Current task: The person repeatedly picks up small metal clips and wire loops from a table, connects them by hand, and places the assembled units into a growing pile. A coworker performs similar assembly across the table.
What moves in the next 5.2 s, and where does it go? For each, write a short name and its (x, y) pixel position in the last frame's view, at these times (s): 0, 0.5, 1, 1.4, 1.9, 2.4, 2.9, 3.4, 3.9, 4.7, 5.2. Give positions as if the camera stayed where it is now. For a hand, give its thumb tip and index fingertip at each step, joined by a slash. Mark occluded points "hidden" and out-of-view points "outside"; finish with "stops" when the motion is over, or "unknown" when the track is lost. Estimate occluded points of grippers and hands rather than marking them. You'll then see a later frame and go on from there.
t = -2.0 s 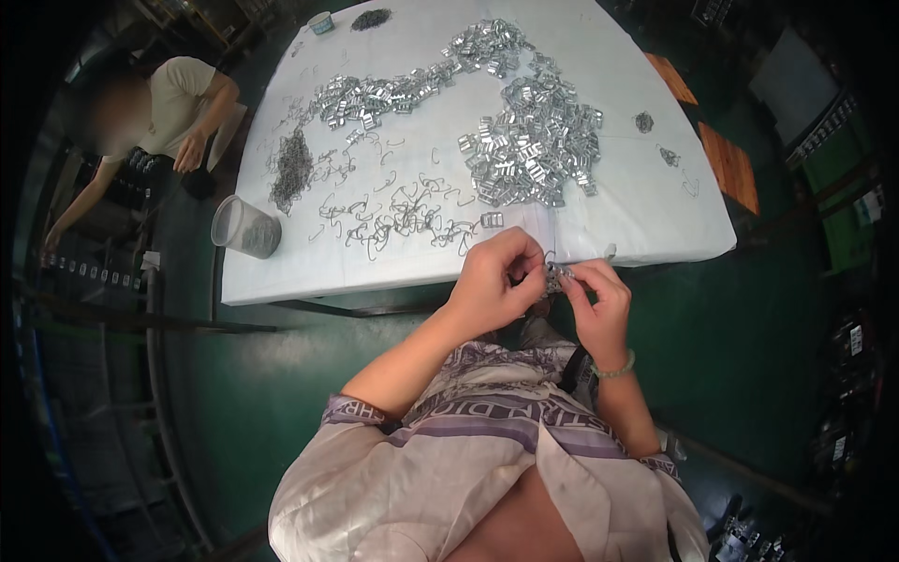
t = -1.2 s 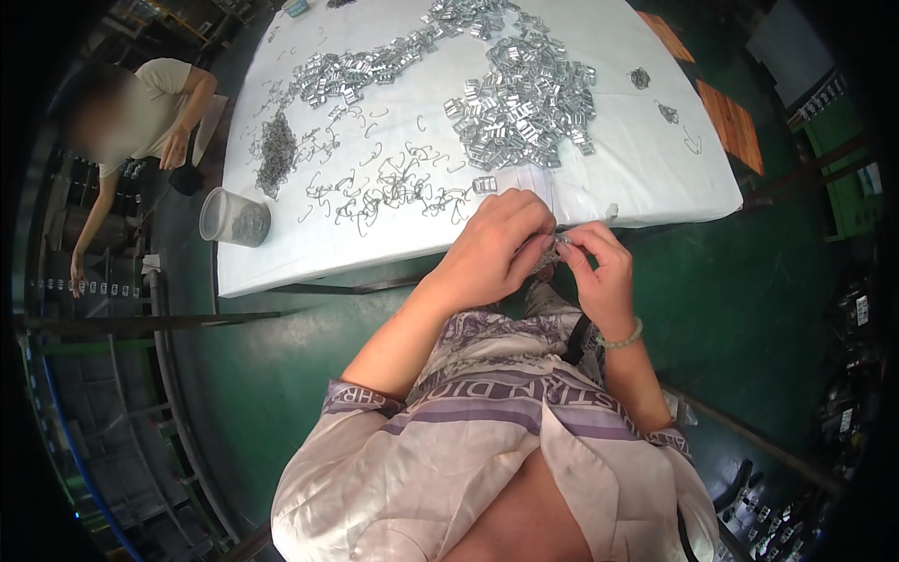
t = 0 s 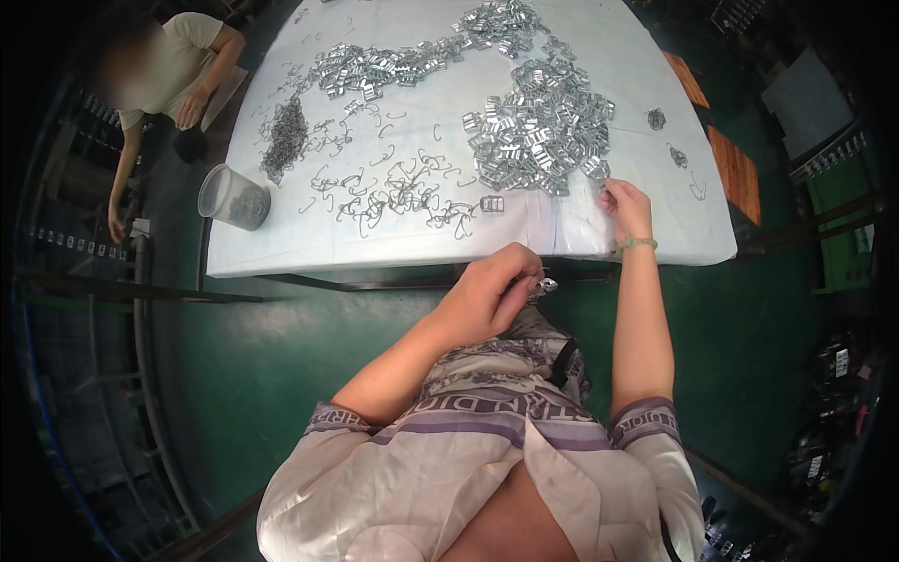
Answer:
chain of metal clips and hooks: (545, 285) (544, 279) (541, 259) (541, 261) (541, 274) (529, 292) (552, 281) (548, 276) (563, 265) (623, 307) (665, 353)
slotted silver metal clip: (597, 171) (585, 203) (548, 225) (542, 230) (545, 248) (571, 251) (598, 247) (596, 240) (595, 242) (666, 286) (717, 338)
thin wire hook: hidden hidden hidden hidden hidden hidden hidden hidden (581, 223) (650, 264) (708, 316)
left hand: (527, 280)/(532, 276) (527, 274)/(529, 270) (529, 257)/(528, 253) (529, 254)/(528, 251) (532, 266)/(527, 262) (327, 178)/(328, 176) (321, 154)/(324, 152) (331, 154)/(327, 154) (566, 240)/(565, 236) (642, 266)/(643, 265) (692, 315)/(703, 313)
right hand: (607, 183)/(602, 182) (582, 205)/(577, 195) (565, 232)/(535, 213) (555, 240)/(528, 222) (563, 248)/(541, 245) (591, 255)/(570, 254) (617, 255)/(598, 249) (608, 251)/(590, 241) (597, 253)/(584, 239) (627, 276)/(624, 259) (677, 306)/(683, 293)

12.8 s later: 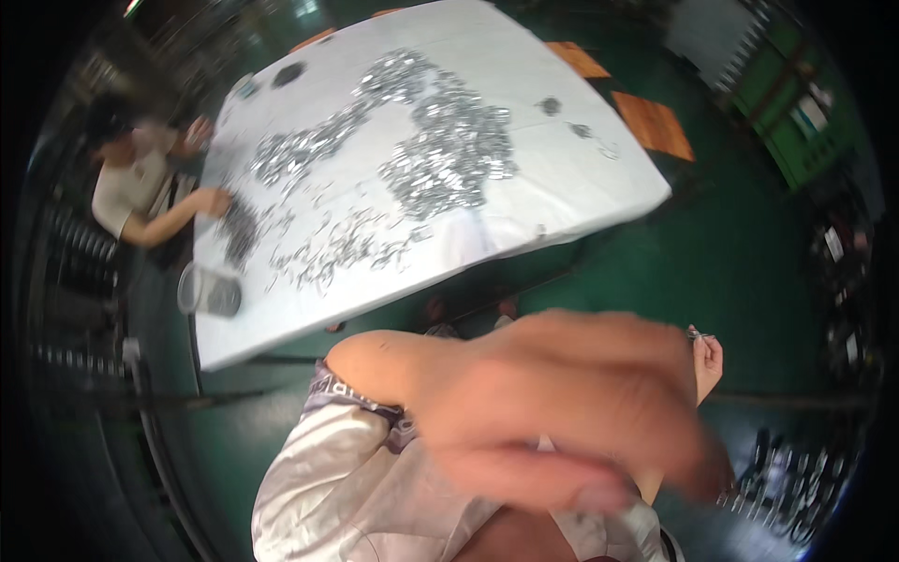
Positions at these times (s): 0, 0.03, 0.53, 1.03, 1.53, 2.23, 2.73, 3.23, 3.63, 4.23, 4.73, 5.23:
short chain of metal clips and hooks: (694, 334) (686, 323) (587, 316) (445, 302) (435, 305) (450, 294) (454, 306) (475, 312) (474, 311) (476, 301) (473, 301) (468, 303)
slotted silver metal clip: (420, 233) (420, 233) (420, 233) (420, 233) (335, 243) (294, 288) (312, 306) (352, 312) (366, 306) (385, 266) (398, 257) (378, 250)
left hand: (639, 457)/(653, 458) (634, 438)/(646, 435) (493, 292)/(494, 278) (440, 296)/(440, 292) (428, 300)/(428, 299) (442, 288)/(440, 285) (448, 301)/(448, 297) (301, 269)/(301, 268) (318, 239)/(318, 243) (446, 277)/(446, 273) (462, 291)/(460, 286) (460, 289)/(461, 283)
right hand: (700, 340)/(705, 335) (690, 330)/(695, 325) (501, 291)/(498, 280) (461, 263)/(456, 249) (431, 235)/(425, 218) (457, 280)/(458, 262) (468, 284)/(466, 268) (488, 295)/(489, 279) (494, 301)/(495, 284) (493, 294)/(491, 278) (489, 298)/(487, 283) (485, 297)/(483, 286)

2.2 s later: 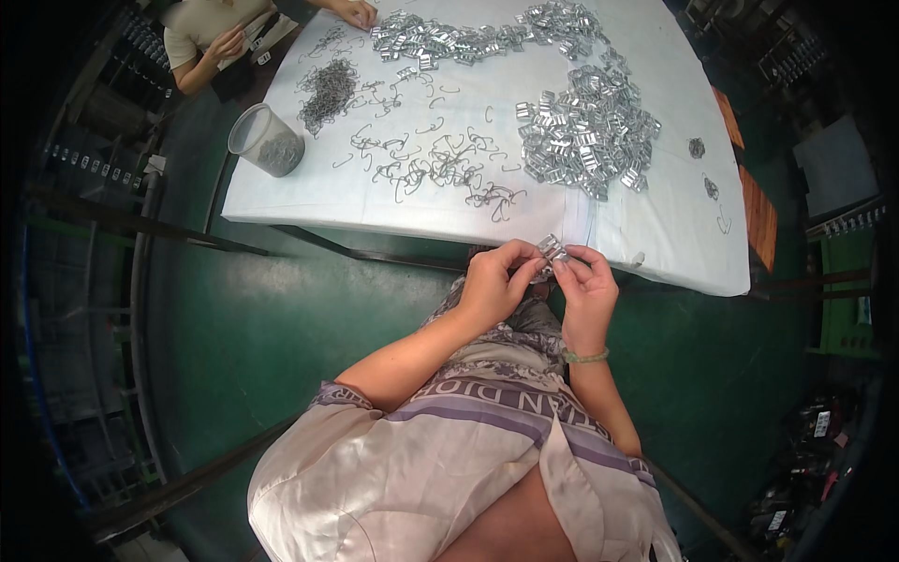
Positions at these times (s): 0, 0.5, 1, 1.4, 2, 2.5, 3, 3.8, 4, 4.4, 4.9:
short chain of metal clips and hooks: (542, 273) (539, 286) (552, 303) (551, 301) (561, 294) (564, 296) (557, 295) (556, 290) (558, 279) (567, 272) (560, 275)
slotted silver metal clip: (552, 250) (556, 266) (565, 287) (568, 294) (571, 287) (572, 290) (571, 290) hidden hidden hidden hidden
slotted silver metal clip: (597, 190) (597, 190) (597, 190) (597, 190) (597, 190) (597, 190) (597, 190) (616, 196) (607, 207) (577, 249) (572, 253)
left hand: (540, 263)/(538, 258) (536, 278)/(536, 272) (391, 152)/(391, 151) (423, 132)/(420, 134) (559, 261)/(561, 257) (564, 283)/(566, 277) (561, 279)/(566, 274) (553, 280)/(555, 277) (556, 274)/(558, 268) stops
right hand: (558, 265)/(568, 248) (565, 275)/(572, 259) (575, 296)/(584, 282) (576, 305)/(586, 290) (580, 299)/(587, 283) (576, 301)/(582, 286) (573, 297)/(577, 286) (600, 203)/(608, 193) (607, 218)/(613, 206) (582, 262)/(589, 243) (580, 268)/(587, 249)

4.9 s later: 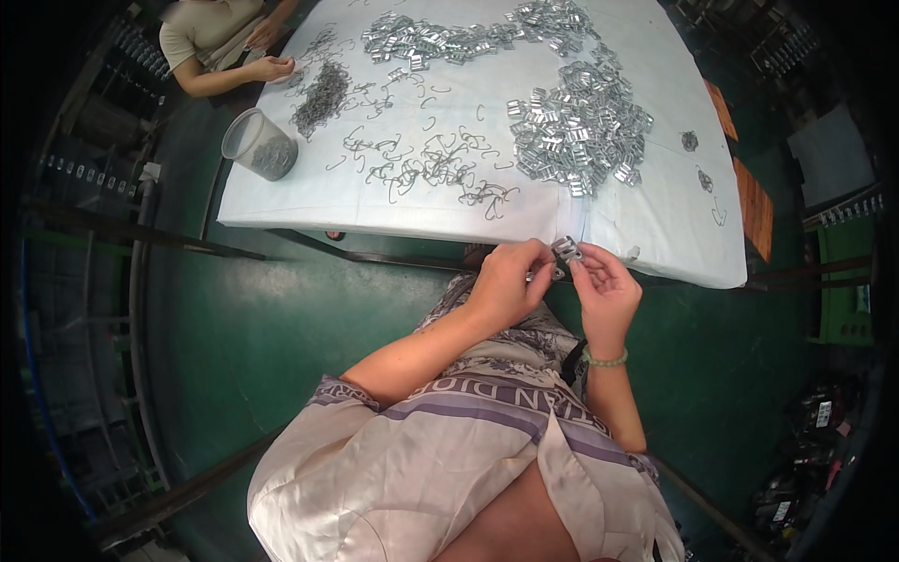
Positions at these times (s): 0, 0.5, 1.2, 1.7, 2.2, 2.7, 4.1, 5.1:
short chain of metal clips and hooks: (555, 271) (545, 281) (548, 293) (565, 296) (556, 283) (562, 285) (550, 280) (540, 299)
slotted silver metal clip: (566, 249) (569, 274) (574, 287) (577, 285) (566, 279) (571, 283) hidden hidden
slotted silver metal clip: (579, 185) (579, 185) (579, 185) (579, 185) (579, 185) (579, 185) (589, 203) (564, 264)
thin wire hook: hidden hidden hidden (394, 146) (560, 266) (569, 274) hidden hidden
left hand: (553, 266)/(550, 260) (517, 251)/(521, 240) (380, 144)/(379, 142) (386, 139)/(382, 144) (549, 277)/(547, 273) (558, 282)/(562, 277) (544, 273)/(546, 266) (541, 283)/(544, 275)
right hand: (575, 263)/(582, 245) (583, 286)/(589, 268) (586, 300)/(594, 283) (589, 299)/(597, 282) (573, 292)/(588, 271) (573, 294)/(586, 272) (584, 213)/(594, 201) (577, 273)/(583, 256)

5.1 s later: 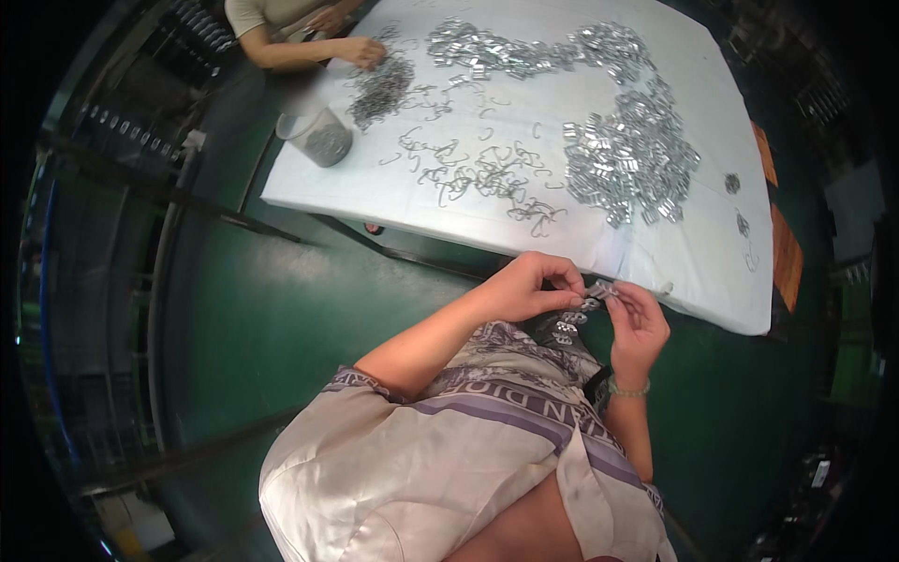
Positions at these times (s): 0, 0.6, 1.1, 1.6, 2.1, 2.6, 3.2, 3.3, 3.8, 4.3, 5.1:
short chain of metal clips and hooks: (573, 320) (594, 312) (588, 300) (590, 318) (585, 305) (582, 294) (584, 310) (583, 306) (581, 302) (582, 299) (592, 291)
slotted silver metal clip: (618, 215) (618, 215) (618, 215) (618, 215) (618, 215) (618, 215) (618, 215) (618, 215) (618, 215) (611, 223) (603, 266)
thin wire hook: hidden hidden hidden hidden hidden (566, 239) (603, 286) (601, 287) hidden hidden hidden
left hand: (576, 304)/(580, 297) (408, 149)/(409, 147) (404, 144)/(405, 146) (403, 151)/(400, 149) (413, 157)/(410, 152) (559, 247)/(558, 245) (592, 289)/(597, 285) (590, 289)/(594, 285) (577, 288)/(583, 286) (577, 291)/(581, 288) (586, 284)/(586, 280)
right hand: (612, 299)/(619, 283) (621, 310)/(629, 298) (617, 317)/(627, 301) (616, 317)/(625, 301) (612, 315)/(620, 299) (604, 303)/(617, 285) (600, 306)/(614, 283) (597, 306)/(612, 284) (618, 243)/(627, 228) (613, 227)/(620, 226) (608, 283)/(609, 278)

